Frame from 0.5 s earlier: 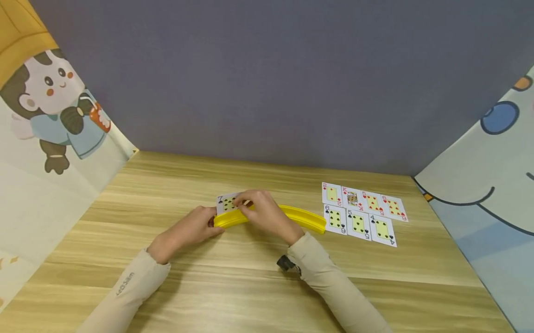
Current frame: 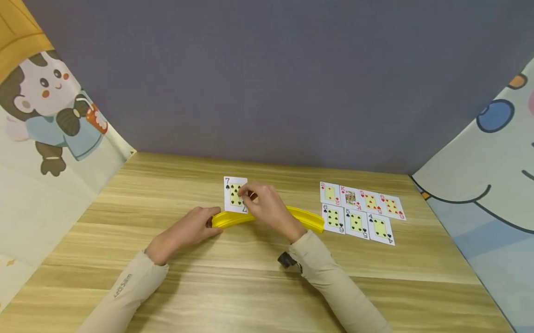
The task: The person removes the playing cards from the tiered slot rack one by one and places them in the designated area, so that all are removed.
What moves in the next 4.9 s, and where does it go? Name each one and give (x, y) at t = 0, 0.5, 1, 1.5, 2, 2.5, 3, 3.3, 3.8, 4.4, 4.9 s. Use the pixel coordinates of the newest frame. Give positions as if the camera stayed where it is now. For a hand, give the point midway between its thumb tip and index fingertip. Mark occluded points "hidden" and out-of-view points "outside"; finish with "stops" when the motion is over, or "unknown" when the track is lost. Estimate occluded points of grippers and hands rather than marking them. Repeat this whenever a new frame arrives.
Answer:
seven of spades playing card: (236, 195) (249, 185) (269, 185) (287, 188) (309, 193) (335, 196) (366, 206) (388, 220) (401, 222) (407, 234) (404, 236)
right hand: (241, 196) (255, 186) (277, 186) (295, 189) (318, 196) (346, 201) (378, 209) (402, 218) (414, 225) (421, 236) (420, 238)

